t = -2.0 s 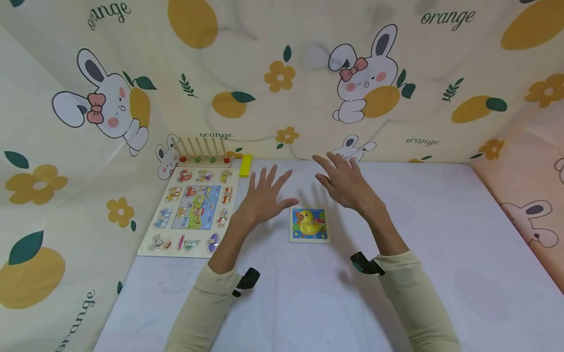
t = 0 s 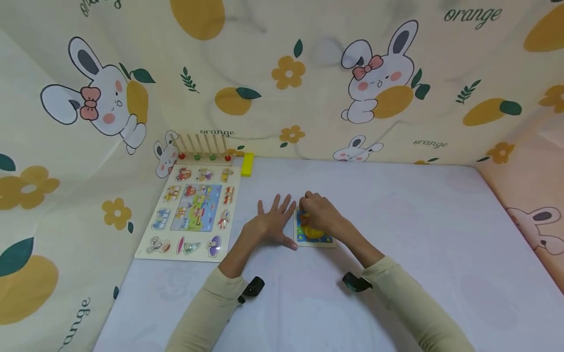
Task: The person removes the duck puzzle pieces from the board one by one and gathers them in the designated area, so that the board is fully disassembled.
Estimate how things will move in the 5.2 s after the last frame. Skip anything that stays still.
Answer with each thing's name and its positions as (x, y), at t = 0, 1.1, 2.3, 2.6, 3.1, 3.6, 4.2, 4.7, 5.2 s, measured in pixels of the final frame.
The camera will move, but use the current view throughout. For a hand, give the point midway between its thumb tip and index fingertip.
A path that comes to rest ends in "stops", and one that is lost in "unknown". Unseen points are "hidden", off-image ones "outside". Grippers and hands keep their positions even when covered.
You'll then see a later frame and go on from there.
blue corner puzzle piece with duck beak: (303, 216) (347, 180) (351, 199) stops
right hand: (306, 217) (353, 175) (359, 194) (357, 189) (335, 195) (319, 209) (316, 214) stops

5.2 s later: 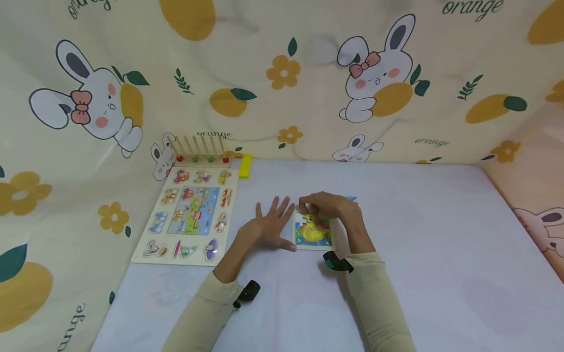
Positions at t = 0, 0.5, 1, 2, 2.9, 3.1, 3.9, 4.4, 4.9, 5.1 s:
puzzle piece with yellow duck head: (311, 219) (311, 219) (311, 219) (312, 218) (311, 215) (313, 209) (365, 193) (364, 200) stops
right hand: (315, 217) (317, 219) (319, 219) (317, 218) (313, 215) (315, 208) (370, 195) (368, 201) stops

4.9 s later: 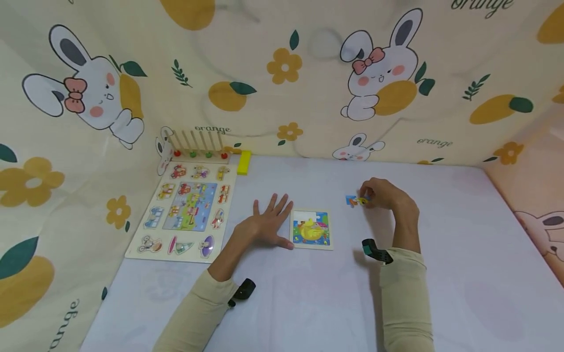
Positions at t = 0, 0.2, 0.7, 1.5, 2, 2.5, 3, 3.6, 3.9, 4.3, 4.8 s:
right hand: (368, 201) (368, 202) (367, 201) (367, 201) (366, 203) (365, 202) (365, 202) (362, 198) (348, 202) (325, 216) (324, 216)

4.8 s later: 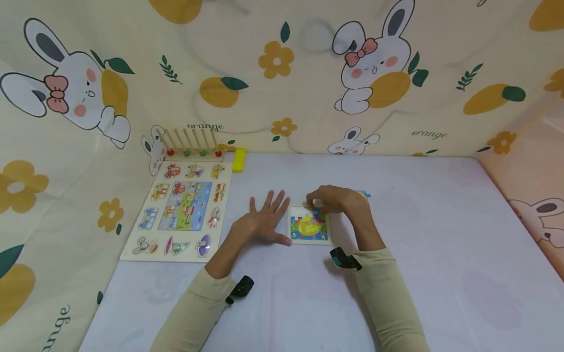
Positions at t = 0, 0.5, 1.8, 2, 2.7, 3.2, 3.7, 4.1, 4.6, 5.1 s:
blue sky corner puzzle piece: (319, 213) (319, 213) (328, 192) (346, 181) (376, 194) (374, 193) (374, 196) stops
right hand: (321, 211) (319, 209) (329, 199) (346, 186) (378, 197) (375, 197) (375, 198) (375, 198) (372, 192) (335, 198)

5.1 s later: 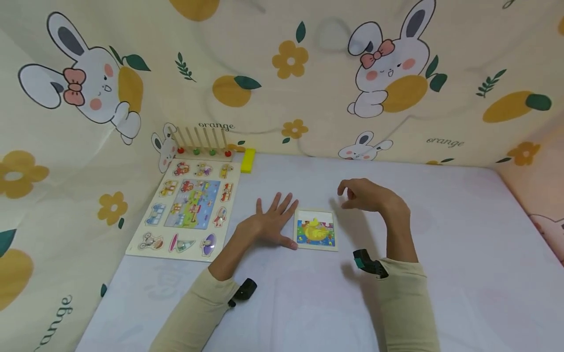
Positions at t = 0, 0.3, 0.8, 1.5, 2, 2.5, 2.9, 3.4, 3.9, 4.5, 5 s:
blue edge puzzle piece with duck chest: (303, 228) (303, 228) (303, 228) (302, 226) (306, 216) (356, 209) stops
right hand: (344, 203) (324, 215) (312, 227) (311, 224) (314, 215) (363, 208) (371, 214) (371, 218) (370, 217) (371, 216) (364, 210)

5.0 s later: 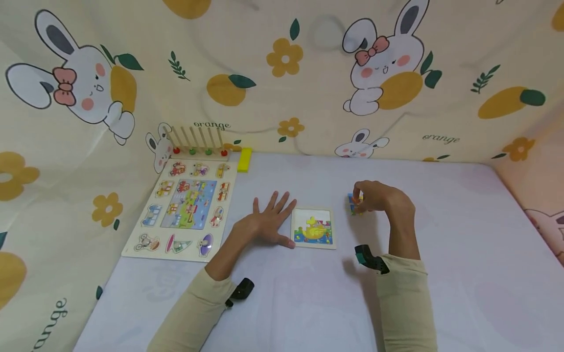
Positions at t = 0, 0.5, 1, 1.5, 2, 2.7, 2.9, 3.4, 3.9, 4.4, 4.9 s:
puzzle piece with yellow duck body: (313, 227) (313, 227) (313, 227) (312, 225) (311, 221) (364, 203) (373, 207) (370, 209) stops
right hand: (361, 208) (346, 207) (319, 221) (319, 222) (317, 220) (372, 200) (380, 202) (377, 204) (377, 206) (377, 208) (376, 211)

